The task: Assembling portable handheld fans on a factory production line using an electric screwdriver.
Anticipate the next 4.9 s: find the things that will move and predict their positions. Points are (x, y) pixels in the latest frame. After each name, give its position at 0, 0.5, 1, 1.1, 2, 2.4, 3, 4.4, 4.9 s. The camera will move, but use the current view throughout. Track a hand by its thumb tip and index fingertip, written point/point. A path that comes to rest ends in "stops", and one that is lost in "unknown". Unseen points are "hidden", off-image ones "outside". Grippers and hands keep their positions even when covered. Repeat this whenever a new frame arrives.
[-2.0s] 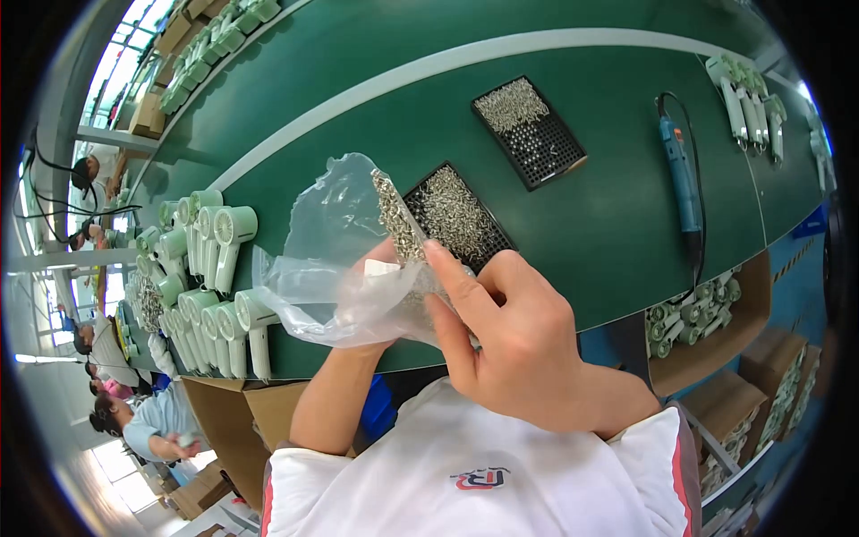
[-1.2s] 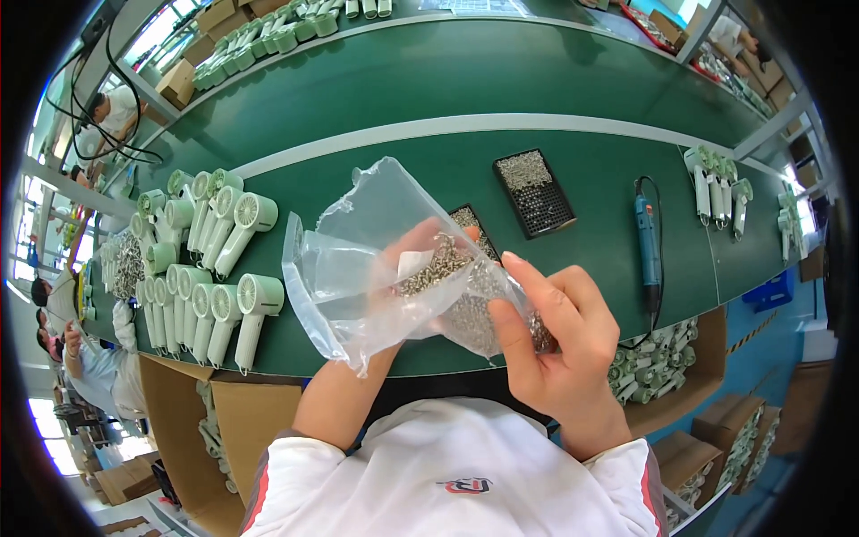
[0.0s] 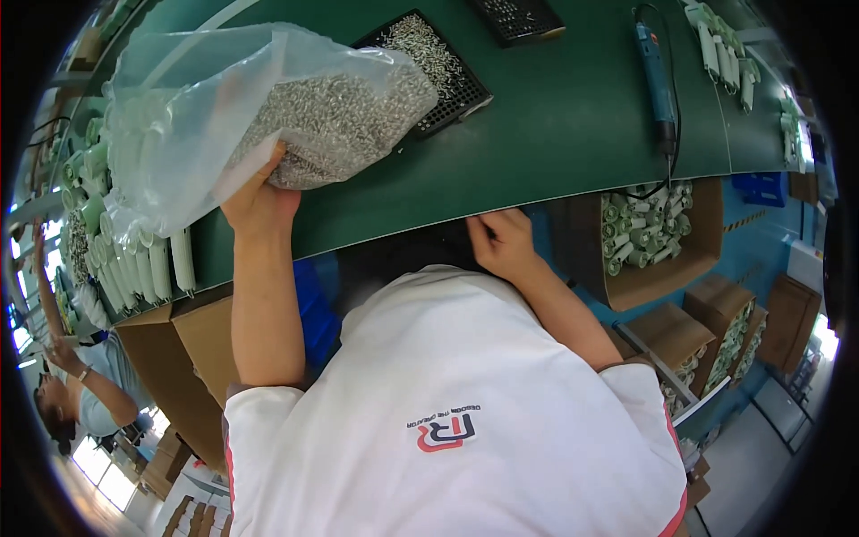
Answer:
clear plastic bag of screws: (275, 121) (255, 174) (274, 176) (296, 161) hidden hidden hidden hidden hidden
left hand: (265, 138)/(234, 86) (262, 194)/(226, 134) (323, 147)/(327, 106) (335, 166)/(319, 104) (324, 272)/(369, 253) (398, 310)/(395, 301) (321, 283)/(341, 272) (377, 277)/(385, 282) (362, 299)/(367, 305)
right hand: (472, 216)/(468, 203) (441, 263)/(420, 258) (319, 172)/(254, 125) (334, 156)/(271, 138) unknown

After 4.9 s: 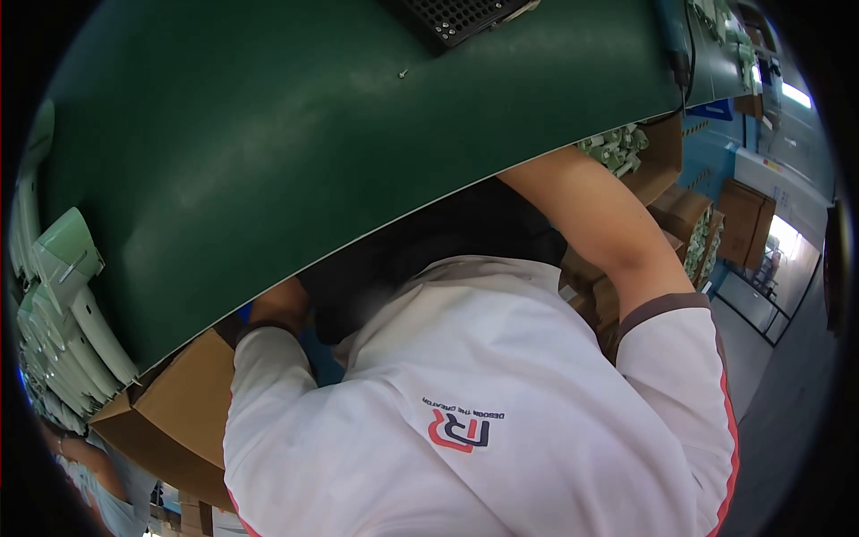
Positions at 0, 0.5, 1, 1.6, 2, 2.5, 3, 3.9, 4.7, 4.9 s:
left hand: (323, 282)/(331, 286) (302, 314)/(310, 322) (262, 232)/(266, 248) (211, 233)/(214, 261) (177, 272)/(189, 319) (526, 137)/(505, 227) (573, 150)/(547, 208) (577, 155)/(550, 211) (565, 150)/(529, 206) (545, 146)/(513, 201)

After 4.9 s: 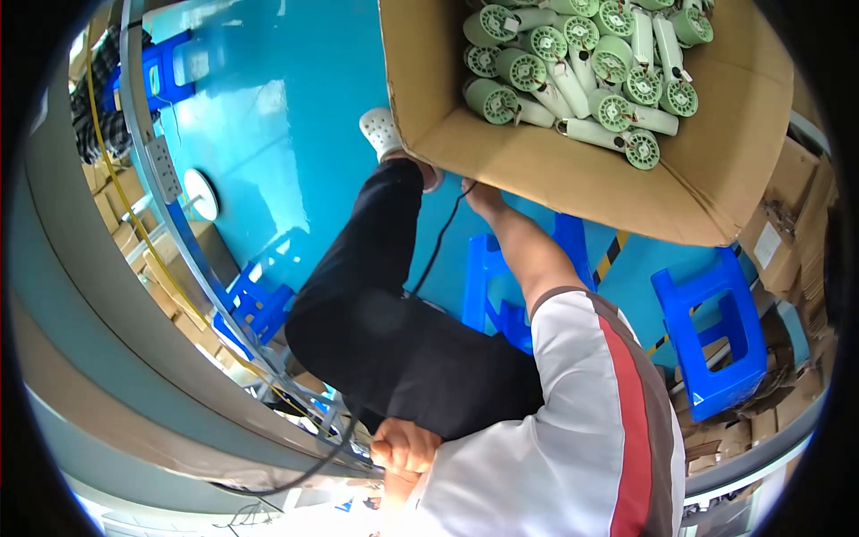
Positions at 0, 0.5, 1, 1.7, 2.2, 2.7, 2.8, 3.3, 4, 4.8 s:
left hand: (370, 446)/(395, 464) (376, 458)/(390, 468) (381, 462)/(389, 469) (375, 459)/(392, 468) (365, 458)/(391, 468) (355, 453)/(389, 466) (351, 447)/(392, 464) (372, 413)/(424, 445) (314, 482)/(308, 523) (250, 477)/(225, 444)
right hand: (466, 174)/(470, 175) (447, 158)/(450, 160) (446, 171)/(448, 173) (441, 184)/(442, 187) (433, 186)/(433, 190) (462, 199)/(465, 202) (458, 220)/(460, 225) (477, 486)/(469, 485) (368, 531)/(348, 532) (291, 467)/(279, 474)

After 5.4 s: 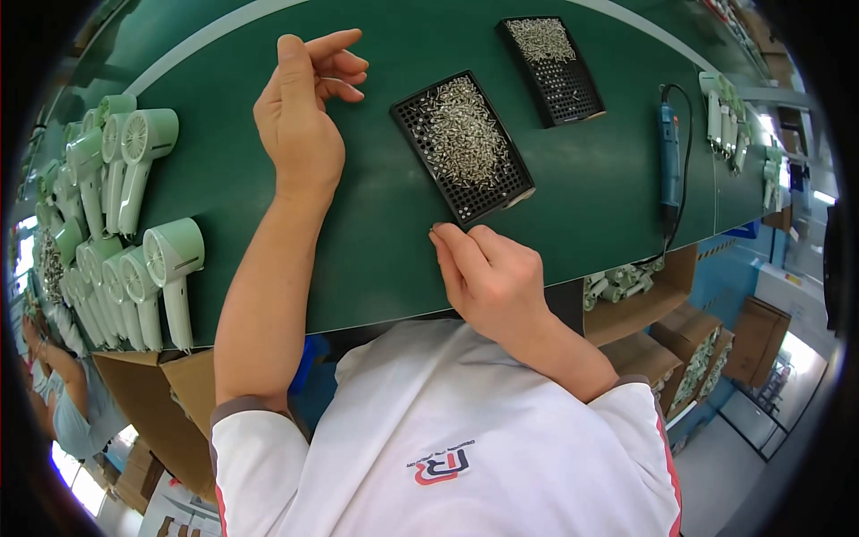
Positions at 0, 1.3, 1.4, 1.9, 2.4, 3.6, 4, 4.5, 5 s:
black perforated screw tray: (463, 148) (463, 146) (463, 146) (473, 145) (471, 138) (440, 131) (439, 132) (440, 118) (433, 134)
left hand: (283, 41)/(356, 38) (417, 97)/(412, 92) (417, 96)/(411, 91) (418, 84)/(411, 87) (417, 79)/(409, 88) (343, 36)/(368, 52) (342, 36)/(379, 50) (327, 35)/(378, 48) (321, 34)/(377, 46)
right hand: (444, 240)/(444, 229) (474, 229)/(539, 155) (454, 224)/(531, 149) (466, 209)/(534, 139) (463, 200)/(536, 134) (449, 190)/(515, 114) (445, 191)/(511, 115) stops

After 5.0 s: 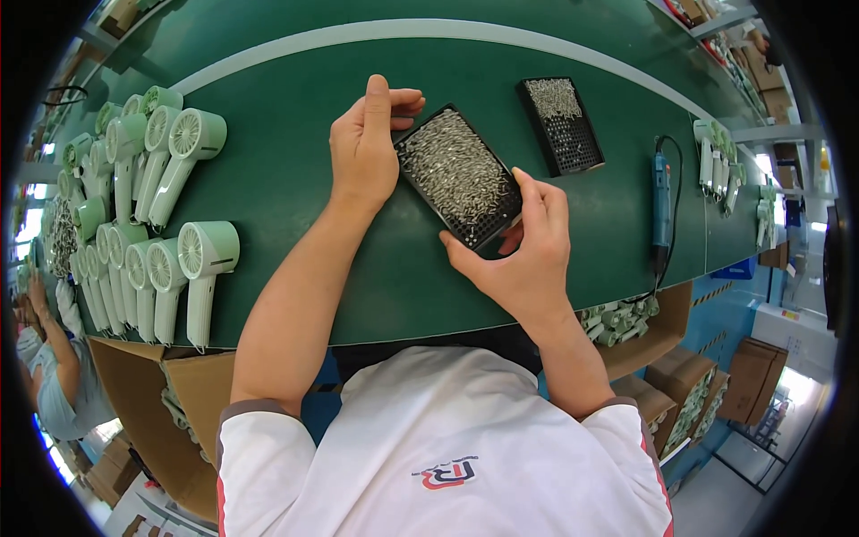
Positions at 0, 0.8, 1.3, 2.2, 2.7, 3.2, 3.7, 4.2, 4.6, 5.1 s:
black perforated screw tray: (458, 177) (477, 165) (476, 165) (482, 166) (486, 178) (473, 182) (478, 189) (471, 195) (476, 192) (483, 191)
left hand: (372, 78)/(413, 94) (366, 77)/(412, 95) (360, 77)/(409, 96) stops
right hand: (459, 231)/(521, 165) (470, 228)/(539, 167) (471, 228)/(543, 169) (474, 229)/(547, 172) (472, 227)/(544, 171) (469, 238)/(535, 176) (473, 245)/(534, 182) (477, 246)/(535, 185) stops

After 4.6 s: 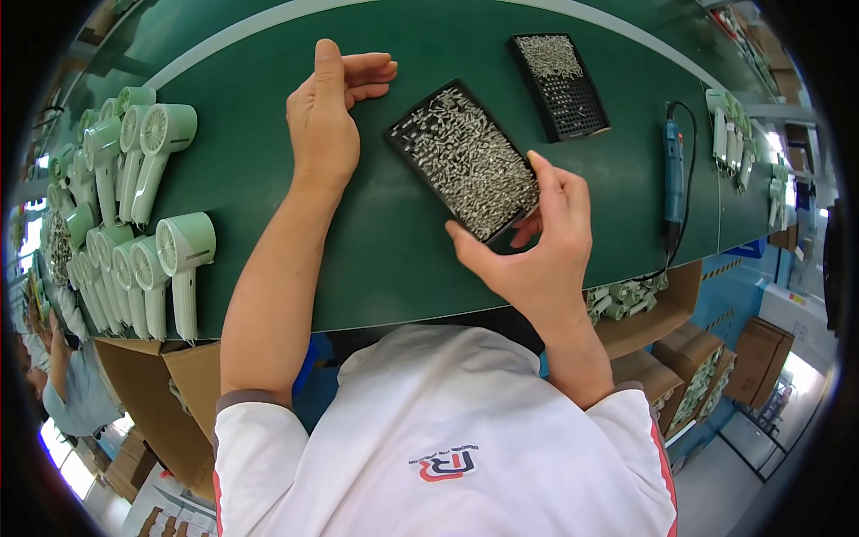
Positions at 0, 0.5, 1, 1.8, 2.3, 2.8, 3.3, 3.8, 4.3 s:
right hand: (469, 224)/(534, 150) (470, 227)/(533, 154) (472, 224)/(539, 152) (466, 227)/(541, 154) (466, 225)/(541, 154) (455, 234)/(529, 159) (461, 223)/(540, 153) (451, 227)/(528, 150) (458, 221)/(532, 149)

